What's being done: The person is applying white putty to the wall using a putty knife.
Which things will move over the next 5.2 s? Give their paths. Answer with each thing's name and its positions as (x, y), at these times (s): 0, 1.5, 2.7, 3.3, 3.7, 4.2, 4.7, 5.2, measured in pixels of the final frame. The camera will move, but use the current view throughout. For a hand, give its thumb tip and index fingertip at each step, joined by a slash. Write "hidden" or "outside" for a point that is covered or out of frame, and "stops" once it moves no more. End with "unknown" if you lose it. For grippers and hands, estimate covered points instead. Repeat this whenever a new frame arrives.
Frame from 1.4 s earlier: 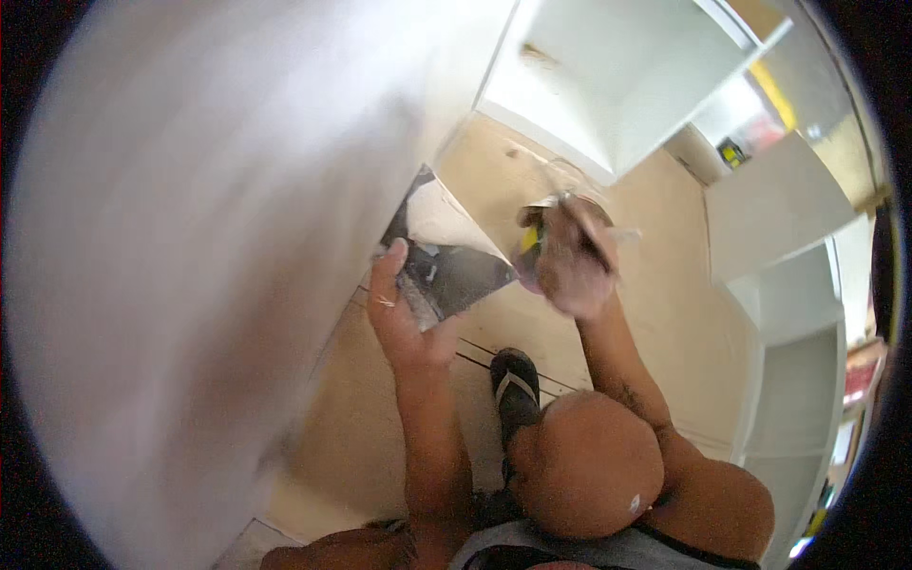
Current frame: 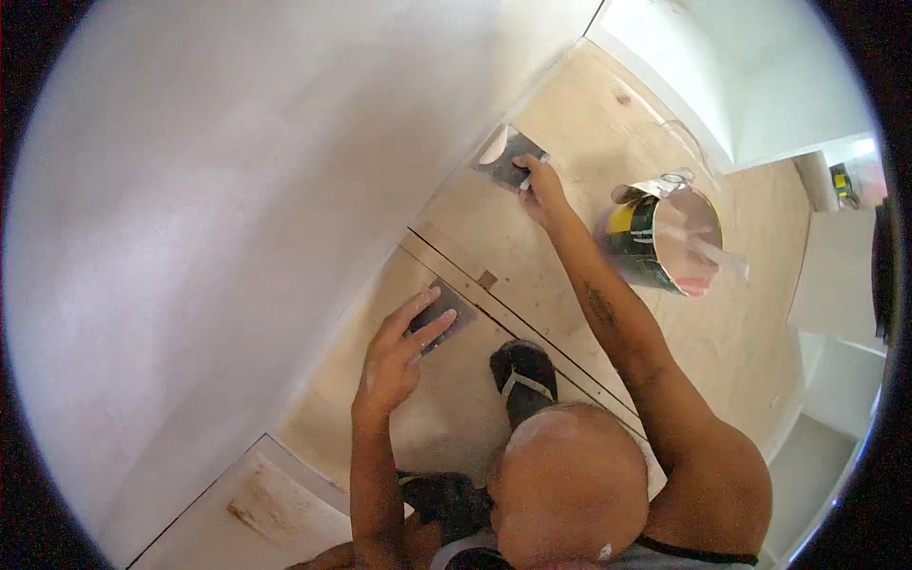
flat metal putty scraper: (437, 315) (450, 297) (408, 318) (412, 295) (452, 252) (502, 274) (435, 325) (417, 336)
flat metal putty scraper: (509, 157) hidden (535, 34) outside (524, 292) (536, 263) (488, 173) (497, 135)
left hand: (412, 349)/(449, 315) (434, 312)/(460, 298) (413, 332)/(422, 295) (397, 309)/(401, 289) (401, 241)/(446, 213) (466, 314)/(510, 287) (411, 352)/(449, 332) (393, 361)/(428, 340)
right hand: (518, 158)/(513, 152) outside (535, 22)/(528, 36) outside (507, 335)/(480, 277) (545, 276)/(522, 259) (500, 166)/(496, 164) (498, 125)/(496, 128)

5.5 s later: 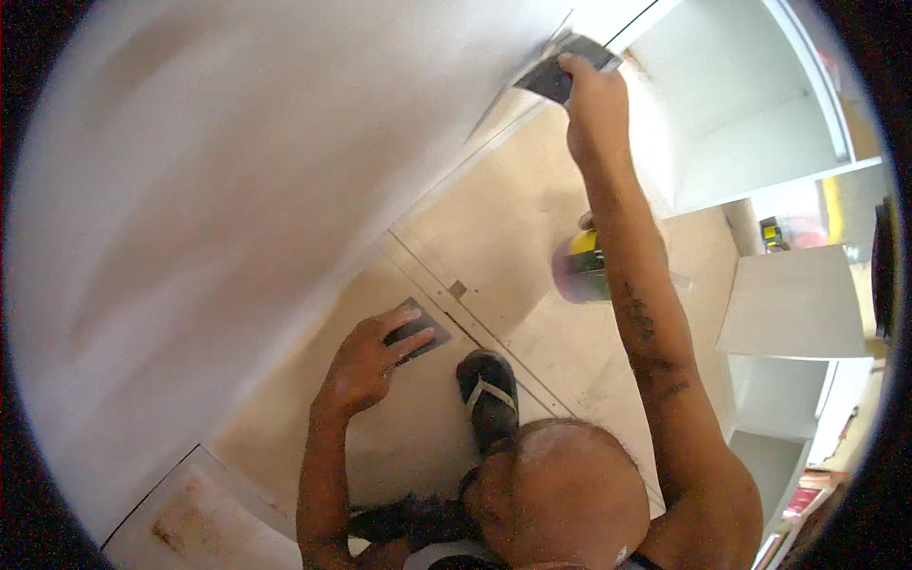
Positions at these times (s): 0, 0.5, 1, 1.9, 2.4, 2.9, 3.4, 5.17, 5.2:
flat metal putty scraper: (413, 331) (414, 316) (397, 331) (412, 325) (401, 328) (397, 336) (409, 319) (398, 314) (398, 314)
flat metal putty scraper: (564, 68) (629, 70) (464, 187) (613, 26) (469, 197) (471, 173) (619, 9) outside outside
left hand: (383, 357)/(425, 333) (384, 346)/(427, 317) (380, 361)/(410, 328) (387, 348)/(424, 321) (377, 362)/(415, 321) (376, 368)/(408, 329) (382, 344)/(422, 312) (373, 338)/(406, 304) (374, 337)/(408, 303)
right hand: (566, 62)/(557, 63) (619, 85)/(623, 60) (467, 181)/(463, 180) outside (476, 194)/(470, 192) (468, 165)/(465, 164) outside outside outside

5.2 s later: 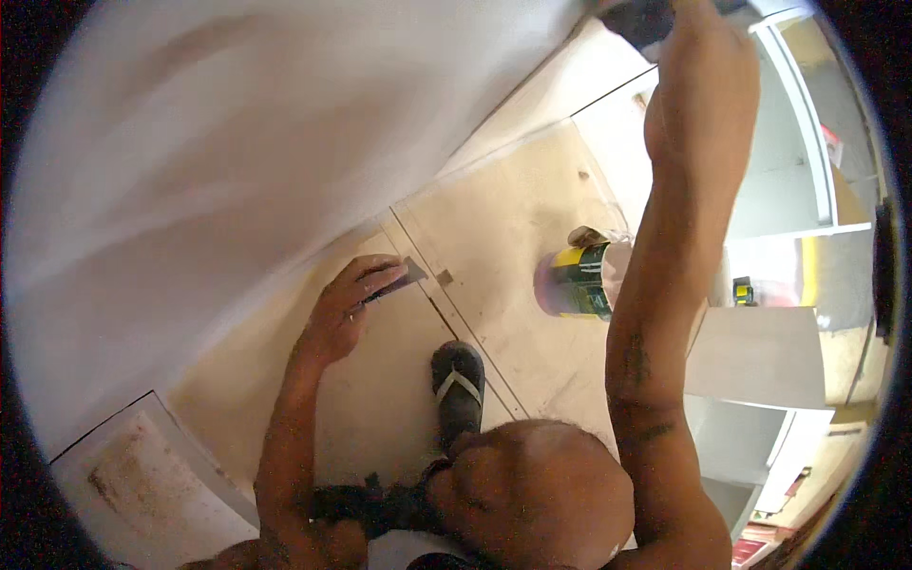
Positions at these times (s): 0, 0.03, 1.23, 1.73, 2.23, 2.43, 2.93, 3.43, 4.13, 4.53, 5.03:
flat metal putty scraper: (392, 281) (392, 280) (355, 293) (379, 276) (354, 288) (359, 289) (367, 301) (384, 272) (466, 288) (475, 292) (375, 308)
flat metal putty scraper: (656, 21) (658, 24) (486, 158) outside (451, 214) (426, 213) (463, 171) (654, 13) (498, 259) (494, 283) (428, 220)
left hand: (361, 302)/(403, 271) (363, 300)/(405, 270) (337, 322)/(367, 279) (355, 300)/(392, 260) (336, 316)/(366, 275) (347, 318)/(373, 275) (355, 327)/(382, 286) (373, 296)/(395, 255) (423, 273)/(444, 256) (430, 324)/(495, 303) (355, 343)/(397, 307)
right hand: outside outside (487, 147)/(480, 147) outside (461, 209)/(456, 205) (434, 207)/(427, 208) (464, 161)/(459, 162) outside (494, 287)/(476, 265) (511, 293)/(477, 277) (433, 220)/(429, 214)

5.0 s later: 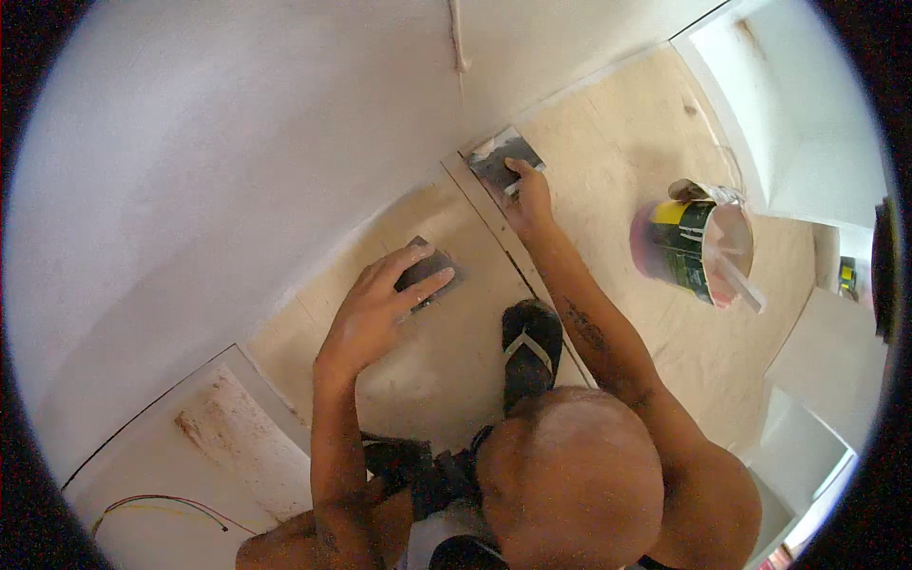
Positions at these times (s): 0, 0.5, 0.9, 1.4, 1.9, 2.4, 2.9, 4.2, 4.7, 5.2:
flat metal putty scraper: (423, 275) (412, 282) (418, 273) (420, 256) (410, 280) (404, 280) (376, 266) (433, 306) (422, 306) (428, 299)
flat metal putty scraper: (503, 162) (499, 141) (576, 23) hidden (493, 168) (513, 129) hidden (544, 220) (472, 174) (482, 140)
left hand: (402, 310)/(445, 275) (391, 313)/(430, 281) (386, 295)/(435, 275) (392, 276)/(433, 251) (388, 310)/(425, 273) (384, 304)/(415, 271) (387, 278)/(398, 238) (416, 334)/(470, 314) (400, 339)/(443, 308) (400, 317)/(446, 302)
right hand: (507, 162)/(504, 155) (497, 134)/(498, 132) (564, 35)/(562, 7) unknown

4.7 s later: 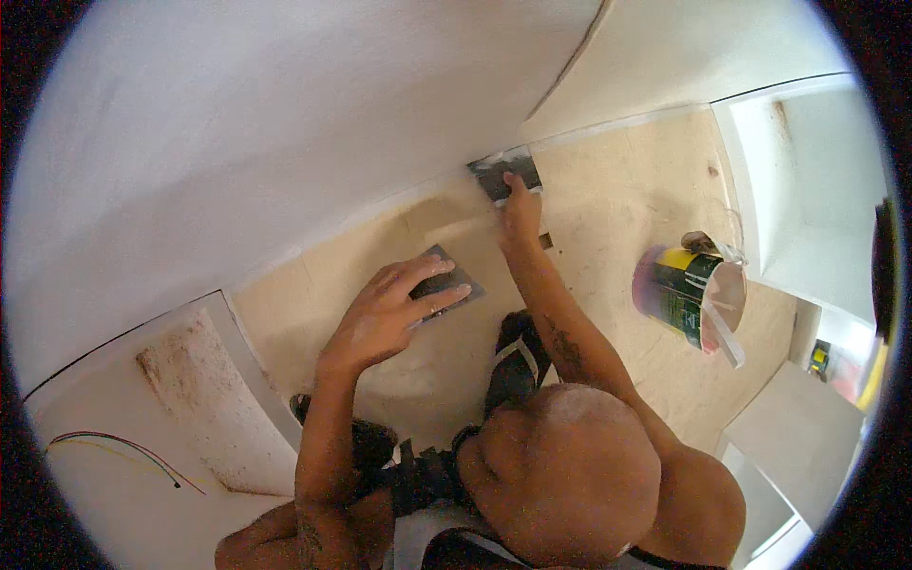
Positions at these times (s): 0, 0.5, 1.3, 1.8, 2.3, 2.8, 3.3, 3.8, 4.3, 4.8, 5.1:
flat metal putty scraper: (440, 284) (452, 277) (399, 276) (417, 225) (414, 278) (410, 272) (393, 278) (397, 278) (392, 290) (388, 241) (401, 270)
flat metal putty scraper: (504, 174) (544, 142) (338, 523) (607, 239) (525, 224) (497, 177) (547, 158) (498, 178) (530, 152) hidden (317, 544)
left hand: (408, 312)/(463, 290) (417, 290)/(471, 283) (340, 260)/(392, 213) (399, 250)/(408, 197) (380, 302)/(433, 290) (380, 300)/(429, 277) (370, 294)/(408, 277) (370, 300)/(415, 275) (361, 312)/(406, 289) (371, 269)/(390, 219) (339, 241)/(387, 217)
right hand: (506, 176)/(506, 175) (546, 136)/(547, 129) (346, 448)/(276, 416) (610, 265)/(619, 222) (536, 225)/(530, 215) (500, 177)/(500, 176) (551, 161)/(548, 154) (499, 180)/(499, 181) (529, 141)/(532, 135) unknown

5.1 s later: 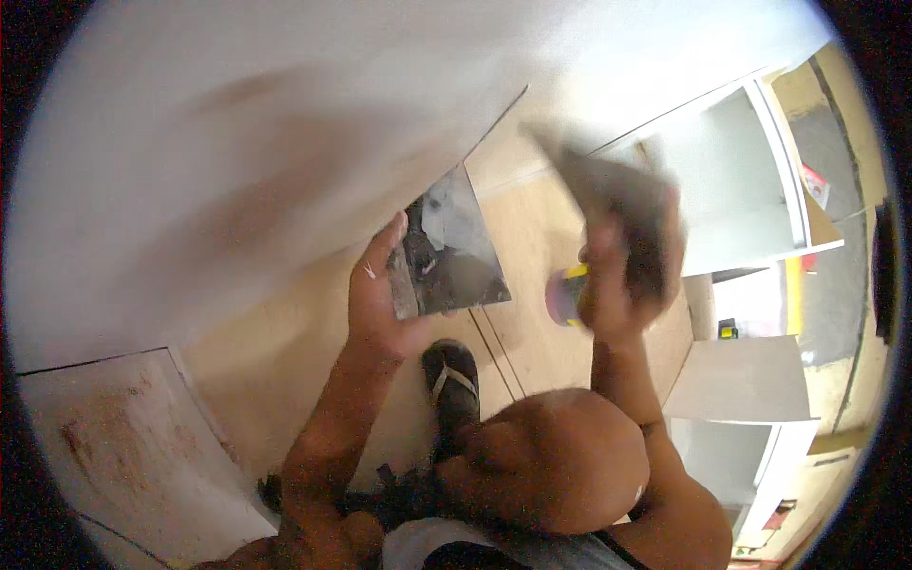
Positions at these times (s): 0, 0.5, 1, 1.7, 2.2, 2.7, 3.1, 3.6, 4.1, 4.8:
flat metal putty scraper: (449, 247) (469, 250) (402, 308) (383, 316) (390, 269) (429, 258) (453, 236) (386, 317) (396, 303) (395, 287)
flat metal putty scraper: (608, 188) (521, 252) (440, 251) (422, 227) (561, 107) (580, 167) (526, 220) (466, 272) (409, 241) (557, 111)
left hand: (405, 227)/(433, 215) (477, 267)/(476, 215) (380, 332)/(416, 312) (353, 343)/(397, 313) (390, 295)/(420, 250) (397, 255)/(420, 232) (435, 278)/(427, 229) (359, 339)/(405, 321) (366, 330)/(419, 306) (364, 301)/(412, 275)
right hand: (565, 250)/(565, 204) (545, 260)/(529, 238) (452, 251)/(444, 249) (426, 222)/(425, 221) (562, 93)/(555, 90) (544, 216)/(556, 181) (509, 253)/(518, 206) (480, 275)/(465, 264) (413, 237)/(407, 238) (561, 101)/(555, 99)

